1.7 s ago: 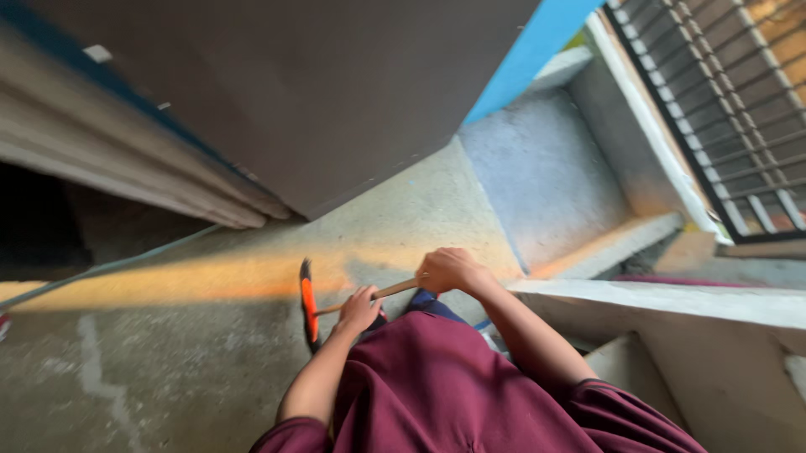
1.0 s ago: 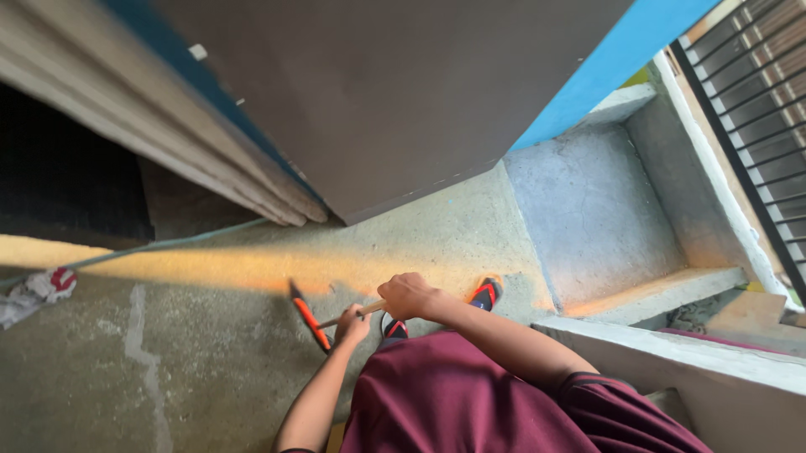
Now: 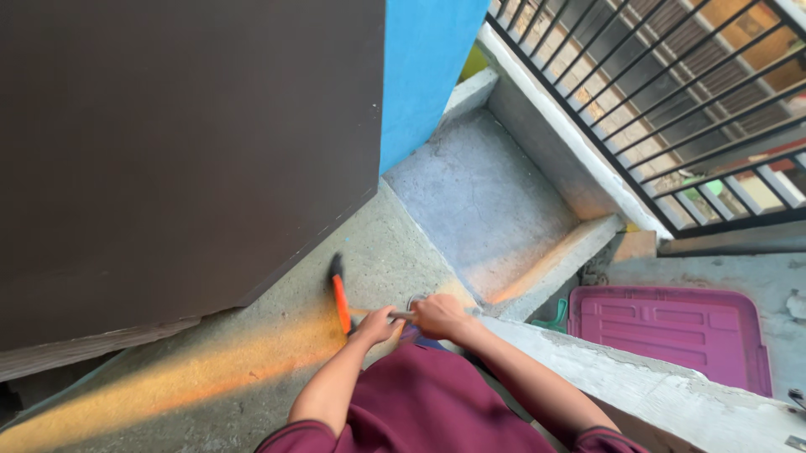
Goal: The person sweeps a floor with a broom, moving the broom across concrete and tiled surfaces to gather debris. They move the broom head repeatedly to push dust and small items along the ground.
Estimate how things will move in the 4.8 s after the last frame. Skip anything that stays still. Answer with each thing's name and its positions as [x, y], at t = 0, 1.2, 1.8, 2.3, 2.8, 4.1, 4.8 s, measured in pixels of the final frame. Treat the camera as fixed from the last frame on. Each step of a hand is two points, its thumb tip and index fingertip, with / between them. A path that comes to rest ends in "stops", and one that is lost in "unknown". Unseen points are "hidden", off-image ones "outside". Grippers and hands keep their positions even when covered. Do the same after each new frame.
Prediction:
orange broom with black bristles: [365, 315] [359, 290] [304, 347] [367, 341] [378, 339] [314, 296] [295, 275]
left hand: [404, 320]/[397, 309] [389, 297]/[385, 291] [326, 345]/[323, 332] [393, 348]/[392, 338] [404, 344]/[399, 337] [347, 295]/[345, 290] [348, 276]/[343, 272]
right hand: [415, 317]/[419, 314] [391, 294]/[393, 283] [344, 331]/[344, 320] [427, 356]/[433, 351] [440, 344]/[442, 341] [354, 288]/[352, 283] [346, 263]/[349, 259]

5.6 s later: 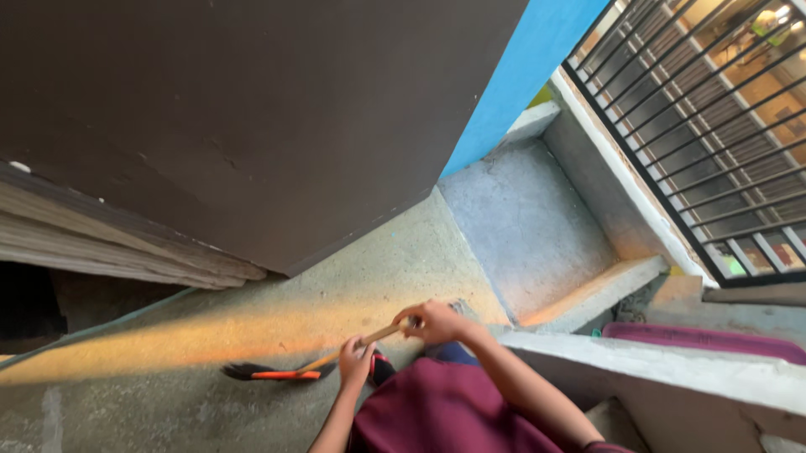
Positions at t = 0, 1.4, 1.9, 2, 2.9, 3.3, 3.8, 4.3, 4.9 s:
orange broom with black bristles: [338, 355] [665, 341] [648, 388] [638, 402] outside [551, 437] [603, 433] outside [654, 444]
left hand: [377, 337]/[365, 330] [625, 361]/[634, 357] [657, 371]/[646, 366] [658, 387]/[646, 378] outside [612, 444]/[591, 434] [686, 438]/[662, 420] outside outside/[702, 452]
right hand: [405, 332]/[396, 322] [694, 373]/[702, 360] [620, 400]/[650, 404] [607, 398]/[628, 410] [514, 452]/outside [555, 424]/[550, 431] [601, 412]/[591, 412] outside [635, 428]/[633, 429]

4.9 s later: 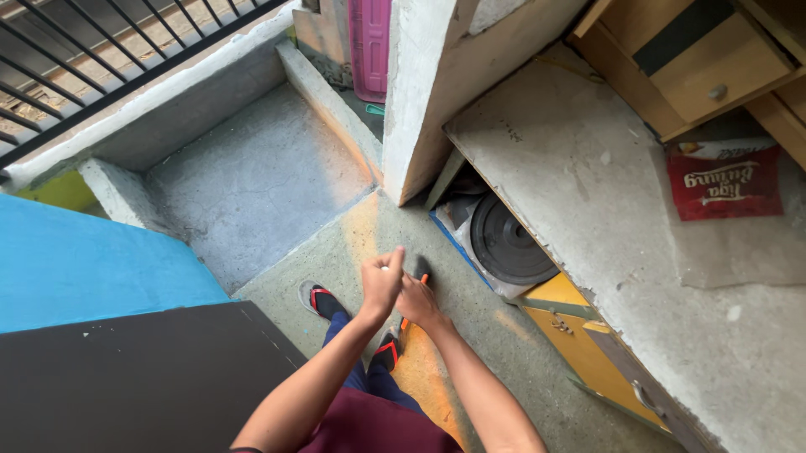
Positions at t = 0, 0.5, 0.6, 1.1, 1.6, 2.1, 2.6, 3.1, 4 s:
orange broom with black bristles: [405, 297] [493, 350] [502, 348] [454, 332] [379, 300] [303, 218] [336, 253] [445, 350] [379, 301]
left hand: [399, 248]/[395, 276] [475, 316]/[471, 335] [498, 323]/[489, 343] [431, 289]/[422, 318] [347, 259]/[334, 287] [307, 214]/[280, 233] [318, 204]/[308, 234] [404, 300]/[404, 316] [339, 259]/[345, 284]
right hand: [395, 285]/[394, 271] [469, 339]/[471, 332] [478, 335]/[485, 321] [424, 317]/[429, 317] [355, 297]/[361, 293] [292, 235]/[293, 232] [318, 243]/[322, 243] [415, 328]/[417, 331] [357, 295]/[359, 290]

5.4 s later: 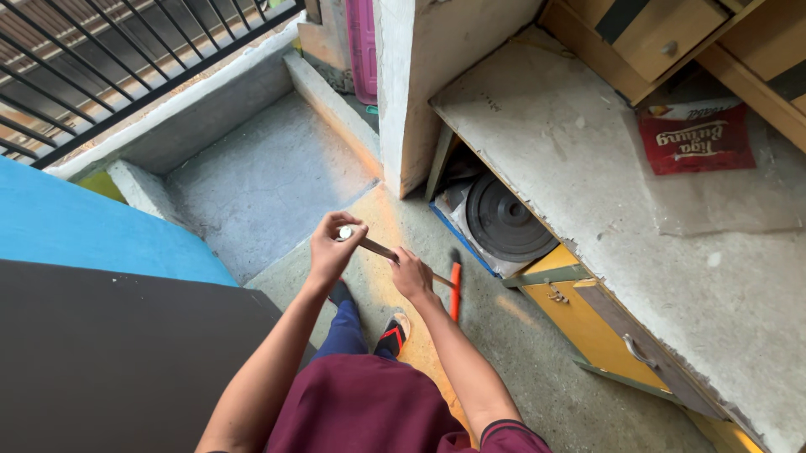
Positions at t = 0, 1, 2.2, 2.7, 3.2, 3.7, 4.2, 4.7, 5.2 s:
orange broom with black bristles: [416, 267] [409, 286] outside [434, 409] [345, 201] [398, 322] [470, 434] [453, 362] [398, 224]
left hand: [364, 229]/[353, 222] [376, 296]/[364, 287] [398, 447]/[390, 440] [381, 379]/[371, 372] [287, 205]/[285, 209] [357, 280]/[355, 272] [415, 417]/[421, 410] [411, 365]/[405, 356] [373, 213]/[348, 211]
right hand: [390, 262]/[393, 256] [391, 279]/[386, 278] [430, 443]/[444, 436] [411, 380]/[406, 390] [315, 206]/[316, 208] [367, 294]/[374, 295] [452, 426]/[463, 424] [441, 350]/[435, 350] [376, 211]/[373, 217]

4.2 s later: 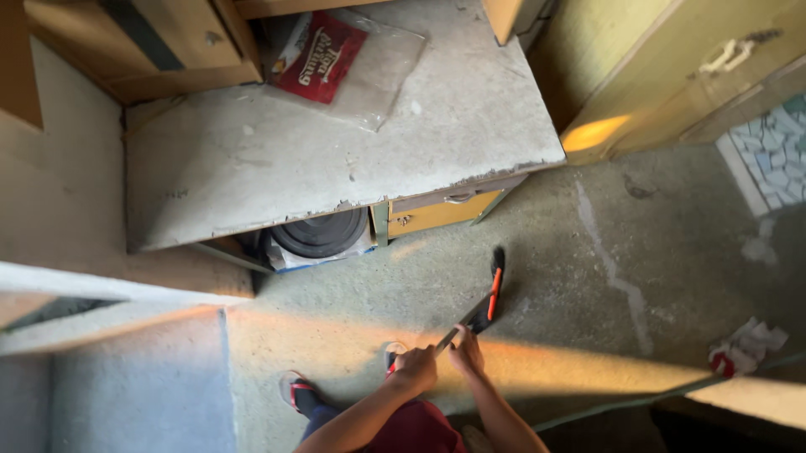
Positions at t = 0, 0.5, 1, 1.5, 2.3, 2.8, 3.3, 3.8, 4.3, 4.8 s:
orange broom with black bristles: [463, 322] [401, 308] [250, 300] [263, 320] [496, 344] [438, 321] [487, 336] [503, 346] [491, 343] [524, 350]
left hand: [428, 365]/[428, 357] [380, 347]/[374, 349] [210, 319]/[198, 342] [198, 335]/[190, 347] [439, 374]/[441, 362] [385, 351]/[382, 347] [443, 364]/[441, 359] [448, 379]/[447, 370] [441, 357]/[437, 357] [472, 375]/[472, 371]
right hand: [452, 335]/[456, 325] [391, 315]/[389, 320] [235, 317]/[238, 321] [226, 329]/[228, 332] [466, 348]/[479, 350] [396, 327]/[393, 338] [451, 342]/[458, 345] [464, 350]/[466, 353] [450, 340]/[451, 345] [483, 350]/[483, 353]

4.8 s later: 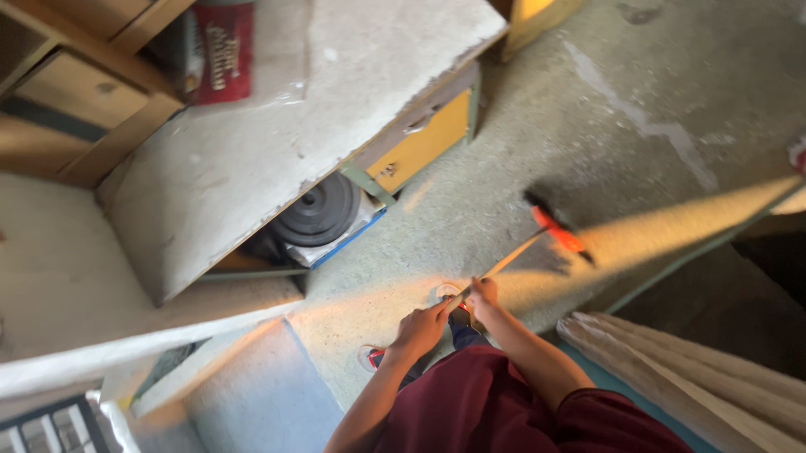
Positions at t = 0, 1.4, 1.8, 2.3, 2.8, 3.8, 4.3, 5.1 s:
orange broom with black bristles: [502, 263] [311, 325] [223, 361] [310, 290] [453, 247] [320, 287] [481, 196] [481, 181]
left hand: [445, 311]/[449, 305] [267, 374]/[266, 372] [153, 409]/[150, 411] [228, 317]/[230, 331] [384, 275]/[380, 286] [268, 341]/[274, 352] [429, 234]/[426, 242] [449, 199]/[441, 219]
right hand: [466, 275]/[467, 277] [315, 326]/[321, 332] [239, 356]/[244, 359] [312, 288]/[316, 296] [433, 248]/[437, 253] [319, 299]/[323, 301] [449, 210]/[458, 215] [451, 197]/[456, 205]

